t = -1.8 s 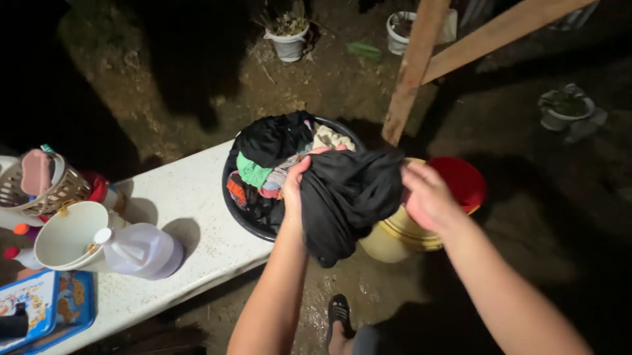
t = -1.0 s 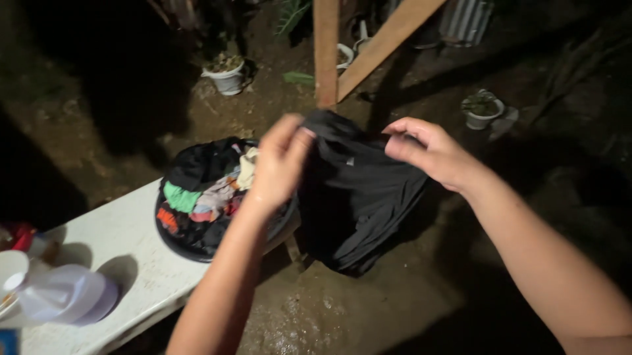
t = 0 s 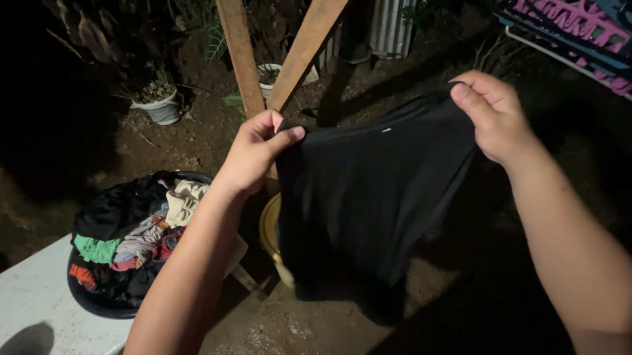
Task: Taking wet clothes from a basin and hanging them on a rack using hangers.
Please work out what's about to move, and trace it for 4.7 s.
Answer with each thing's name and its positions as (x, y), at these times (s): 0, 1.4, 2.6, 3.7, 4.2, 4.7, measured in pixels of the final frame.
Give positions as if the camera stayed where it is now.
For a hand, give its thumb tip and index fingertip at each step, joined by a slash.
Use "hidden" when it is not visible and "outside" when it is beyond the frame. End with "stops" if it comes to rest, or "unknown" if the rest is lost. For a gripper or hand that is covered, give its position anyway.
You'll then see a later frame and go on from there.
black T-shirt: (360, 202) (316, 219) (285, 266) outside outside outside
dark gray plastic hanger: hidden outside (443, 205) (218, 241) outside outside
left hand: (300, 132)/(283, 138) (313, 163)/(323, 126) (276, 228)/(286, 152) (28, 308)/(49, 275) outside outside
right hand: (456, 92)/(448, 95) (608, 43)/outside (534, 232)/(528, 218) (264, 286)/(253, 282) (169, 285)/(168, 262) (26, 240)/outside

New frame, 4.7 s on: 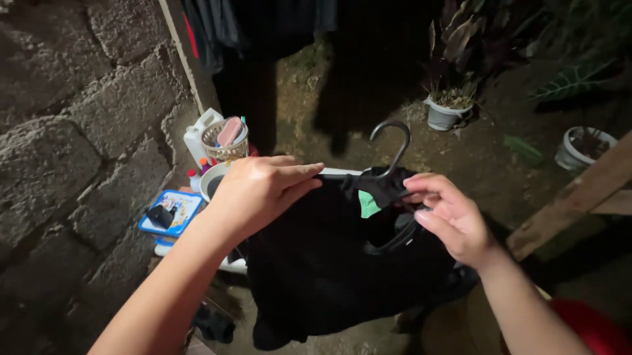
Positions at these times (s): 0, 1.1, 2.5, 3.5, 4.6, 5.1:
black T-shirt: (331, 261) (301, 176) outside outside (291, 25) hidden
dark gray plastic hanger: (383, 179) (302, 87) outside outside hidden hidden
left hand: (315, 186)/(319, 170) (243, 95)/(236, 86) outside outside (297, 90)/(302, 90) (386, 197)/(394, 183)
right hand: (420, 215)/(409, 187) (367, 110)/(361, 111) outside outside (422, 241)/(426, 235) (407, 261)/(409, 252)

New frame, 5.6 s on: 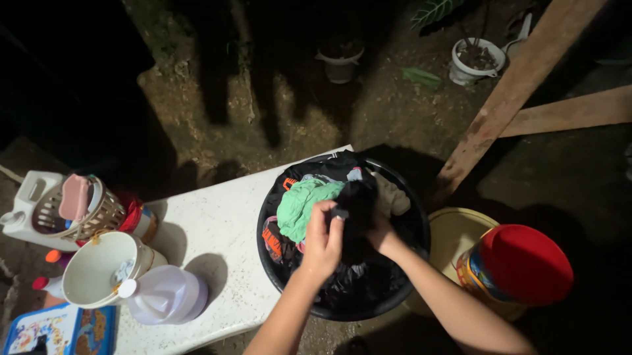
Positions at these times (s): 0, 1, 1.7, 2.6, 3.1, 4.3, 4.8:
wet black shirt: (354, 209) (357, 222) (355, 255) (346, 215) (361, 219) (359, 274) (410, 171)
left hand: (338, 218)/(335, 208) (292, 176)/(283, 182) (309, 233)/(314, 234) (318, 158)/(318, 169) (308, 200)/(311, 196) (339, 267)/(337, 270) (402, 135)/(399, 127)
right hand: (365, 227)/(363, 210) (412, 147)/(415, 138) (406, 239)/(407, 233) (402, 197)/(391, 190) (412, 180)/(404, 172) (376, 263)/(371, 253) (451, 126)/(445, 97)

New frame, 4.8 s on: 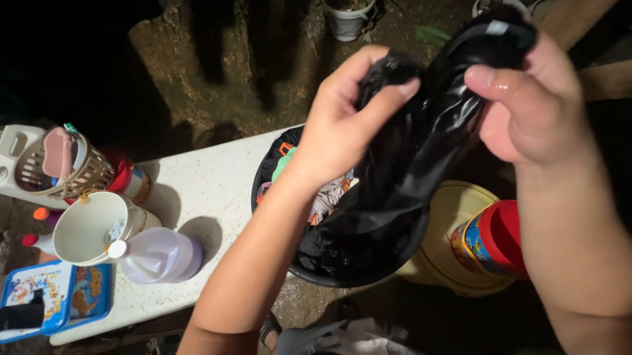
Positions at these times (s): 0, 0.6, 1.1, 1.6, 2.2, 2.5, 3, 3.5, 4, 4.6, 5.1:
wet black shirt: (415, 138) (348, 248) (371, 212) (374, 115) (377, 182) (372, 160) (356, 170) (337, 194) (369, 182) (356, 196) (350, 212)
left hand: (410, 95)/(408, 85) (352, 264)/(346, 264) (376, 199)/(369, 174) (376, 3)/outside (376, 218)/(337, 162) (364, 181)/(352, 167) (343, 182)/(329, 170) (319, 177)/(334, 177) (379, 189)/(378, 170) (388, 232)/(391, 224) (376, 231)/(376, 228)
right hand: (469, 86)/(466, 50) (361, 264)/(361, 259) (369, 188)/(368, 170) (348, 195)/(346, 187) (364, 175)/(356, 153) (382, 136)/(383, 129) (392, 147)/(381, 146) (330, 193)/(341, 184) (364, 146)/(352, 152) (334, 198)/(333, 191) (323, 207)/(324, 200)

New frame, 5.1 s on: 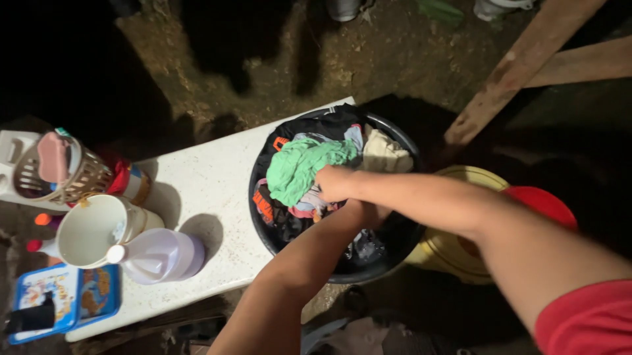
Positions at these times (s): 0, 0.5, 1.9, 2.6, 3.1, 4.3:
wet black shirt: (351, 202) (350, 176) outside outside outside outside
left hand: (377, 220)/(377, 217) (308, 167)/(308, 157) (430, 316)/(446, 300) outside outside outside
right hand: (322, 197)/(324, 190) (383, 148)/(371, 148) outside outside outside unknown

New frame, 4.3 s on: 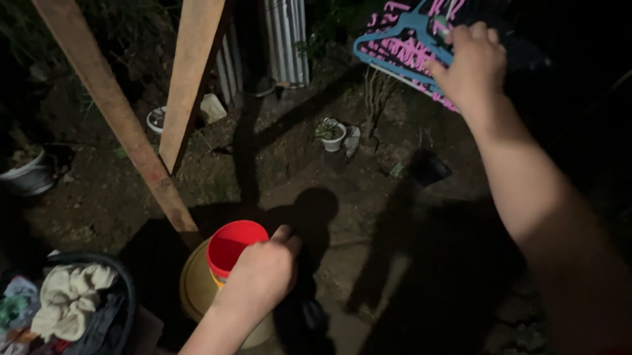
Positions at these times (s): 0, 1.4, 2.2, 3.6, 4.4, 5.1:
wet black shirt: (299, 306) outside outside outside outside outside
blue plastic hanger: (415, 41) (276, 297) outside outside outside outside
left hand: (285, 262)/(289, 253) (191, 341)/(214, 282) outside outside outside outside
right hand: (432, 61)/(450, 47) (335, 291)/(327, 278) outside outside outside outside

